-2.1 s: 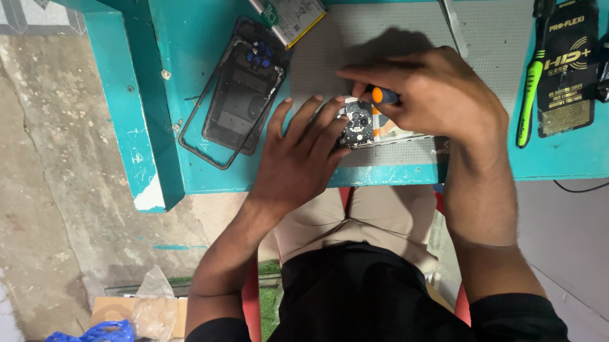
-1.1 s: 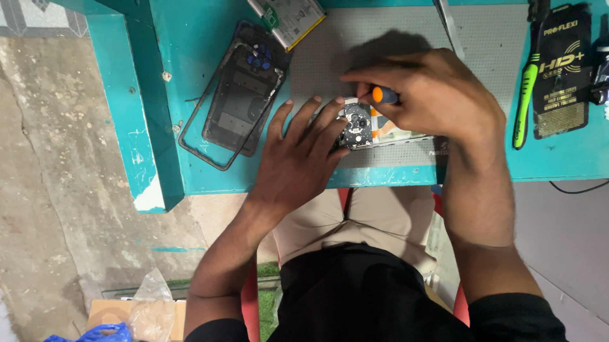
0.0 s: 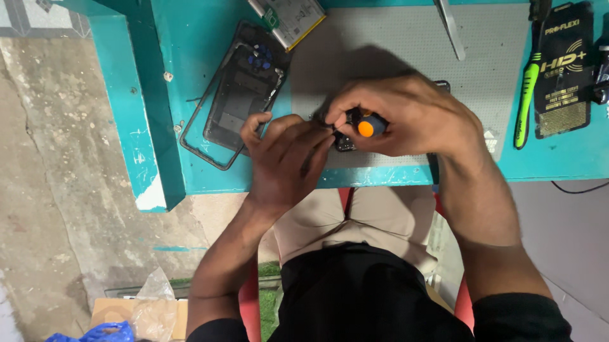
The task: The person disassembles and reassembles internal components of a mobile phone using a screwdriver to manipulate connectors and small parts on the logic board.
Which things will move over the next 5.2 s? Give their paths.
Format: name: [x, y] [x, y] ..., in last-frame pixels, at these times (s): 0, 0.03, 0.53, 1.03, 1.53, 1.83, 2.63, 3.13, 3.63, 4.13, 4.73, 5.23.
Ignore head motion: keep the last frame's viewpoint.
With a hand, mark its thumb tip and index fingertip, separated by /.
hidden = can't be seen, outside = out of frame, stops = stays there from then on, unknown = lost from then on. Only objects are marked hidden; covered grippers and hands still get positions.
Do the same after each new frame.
orange and dark grey screwdriver: [371, 124] [372, 122] [416, 76] [443, 77] [428, 77] [423, 79] [434, 85] [429, 93] [425, 101] hidden hidden [415, 108]
left hand: [330, 140]/[326, 130] [330, 140]/[325, 129] [334, 101]/[347, 90] [344, 106]/[350, 93] [348, 111]/[344, 96] [340, 107]/[345, 98] [341, 111]/[345, 101] [339, 113]/[346, 106] [336, 116]/[346, 98] [330, 112]/[344, 99] [344, 117]/[346, 99] [349, 118]/[344, 101]
right hand: [345, 133]/[337, 113] [348, 132]/[340, 111] [384, 76]/[394, 68] [397, 75]/[420, 66] [385, 87]/[399, 69] [384, 90]/[395, 72] [386, 87]/[393, 63] [380, 92]/[372, 79] [375, 102]/[379, 93] [375, 104]/[375, 98] [371, 104]/[375, 101] [376, 112]/[373, 103]

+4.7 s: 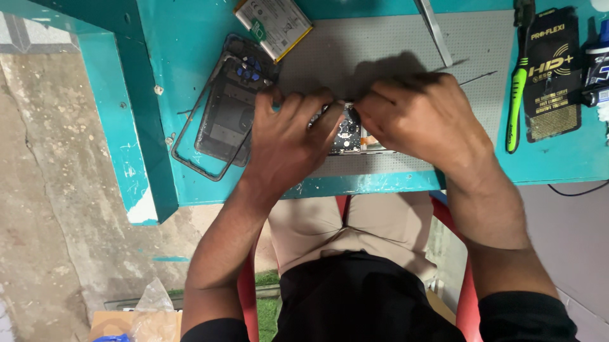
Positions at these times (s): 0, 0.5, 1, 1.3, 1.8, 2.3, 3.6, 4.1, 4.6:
orange and dark grey screwdriver: hidden [407, 111] [407, 111] [402, 111] [409, 106] [408, 112] [402, 103] [398, 115] [387, 124]
small metal bracket: [346, 103] [345, 104] [344, 105] [341, 106] hidden hidden hidden [344, 112] [339, 120]
left hand: [337, 122]/[338, 105] [342, 123]/[336, 106] [341, 122]/[334, 108] [340, 121]/[332, 109] [336, 121]/[337, 106] [333, 121]/[342, 106] [338, 119]/[336, 96] [342, 127]/[339, 114] [342, 129]/[337, 127]
right hand: [363, 108]/[368, 105] [369, 117]/[365, 108] [365, 118]/[363, 109] [358, 121]/[358, 108] [369, 109]/[367, 96] [361, 121]/[357, 105] [367, 101]/[377, 91] [351, 111]/[356, 98] [340, 133]/[344, 116]

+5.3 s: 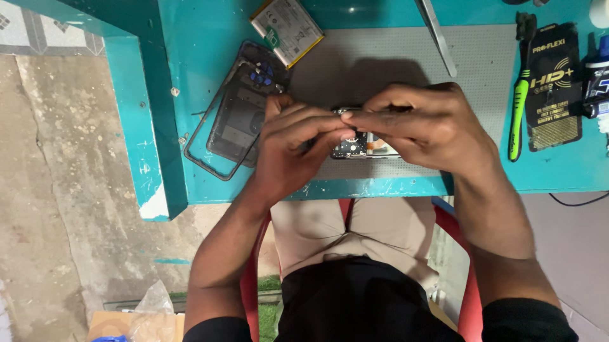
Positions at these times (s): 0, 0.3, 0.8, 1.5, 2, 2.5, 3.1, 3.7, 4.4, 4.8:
orange and dark grey screwdriver: [399, 126] [401, 126] [413, 114] hidden hidden [412, 119] [398, 117] [404, 117] [411, 118] hidden
left hand: [349, 135]/[347, 128] [346, 126]/[342, 123] [336, 112]/[331, 107] [331, 112]/[331, 104] [332, 117]/[335, 106] [337, 120]/[335, 110] [336, 121]/[335, 113] [334, 124]/[339, 113] [324, 126]/[344, 115] [329, 126]/[345, 114]
right hand: [375, 122]/[352, 118] [354, 126]/[351, 104] [380, 106]/[372, 101] [371, 122]/[359, 110] [366, 120]/[351, 109] [375, 118]/[367, 108] [368, 118]/[370, 109] [361, 120]/[370, 111] [377, 118]/[370, 106] [371, 134]/[367, 114]

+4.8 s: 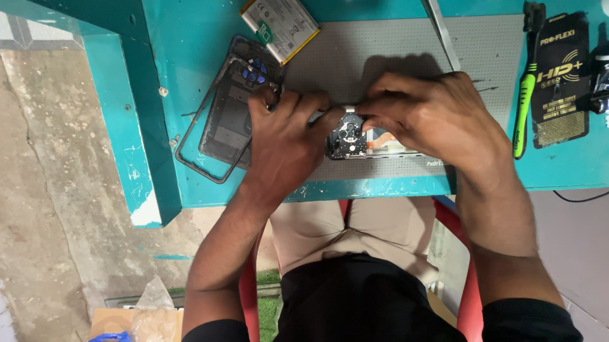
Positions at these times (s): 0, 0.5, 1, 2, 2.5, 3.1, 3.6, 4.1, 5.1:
left hand: [324, 123]/[341, 111] [324, 122]/[338, 113] [314, 119]/[325, 103] [316, 119]/[336, 108] [309, 123]/[336, 110] [291, 100]/[302, 86] [289, 92]/[292, 84] [299, 93]/[302, 87] [354, 67]/[357, 65]
right hand: [368, 131]/[363, 110] [380, 119]/[358, 108] [378, 121]/[359, 110] [372, 125]/[353, 110] [379, 111]/[360, 101] [380, 123]/[359, 110] [372, 126]/[354, 105] [365, 132]/[353, 107] [485, 18]/[500, 6]

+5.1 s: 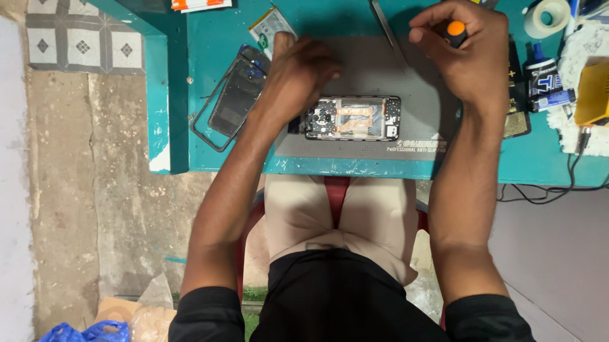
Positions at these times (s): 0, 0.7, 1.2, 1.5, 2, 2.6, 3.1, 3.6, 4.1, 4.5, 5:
orange and dark grey screwdriver: [457, 33] [445, 34] [457, 34] [447, 38] [412, 39] [388, 58] [368, 82] [354, 82] [345, 67] [406, 98] [398, 111]
left hand: [334, 75]/[335, 73] [342, 71]/[342, 69] [274, 95]/[272, 88] [290, 108]/[287, 100] [300, 100]/[293, 89] [312, 106]/[296, 98] [309, 109]/[293, 102] [311, 107]/[296, 102] [320, 103]/[305, 100] [322, 108]/[302, 103] [322, 110]/[304, 105]
right hand: [415, 35]/[421, 26] [411, 50]/[425, 22] [410, 46]/[428, 16] [400, 51]/[419, 14] [384, 54]/outside [359, 63]/outside [343, 105]/[389, 55] [329, 108]/[371, 60] [335, 92]/[364, 32] [377, 103]/[468, 87] [365, 116]/[443, 106]

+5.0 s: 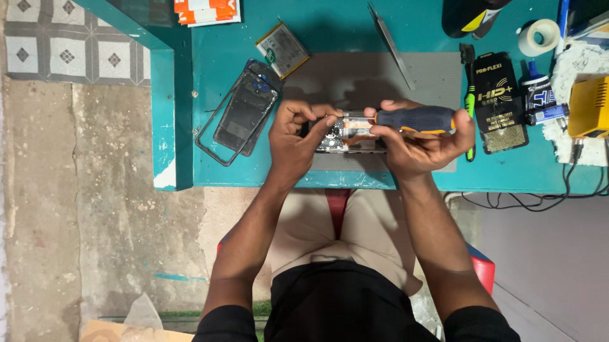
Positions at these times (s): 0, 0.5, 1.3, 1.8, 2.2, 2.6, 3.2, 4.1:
orange and dark grey screwdriver: [409, 120] [394, 115] [370, 106] [384, 88] [380, 92] [375, 90] [373, 89] [355, 89]
left hand: [330, 120]/[312, 115] [330, 123]/[316, 123] [323, 122]/[331, 125] [320, 129]/[330, 112] [321, 126]/[334, 113] [321, 123]/[332, 111] [319, 120]/[330, 110] [315, 131]/[326, 111]
right hand: [374, 126]/[456, 114] [357, 125]/[433, 107] [342, 115]/[395, 96] [361, 99]/[410, 68] [365, 99]/[404, 70] [359, 100]/[397, 69] [357, 98]/[393, 67] [343, 108]/[366, 71]

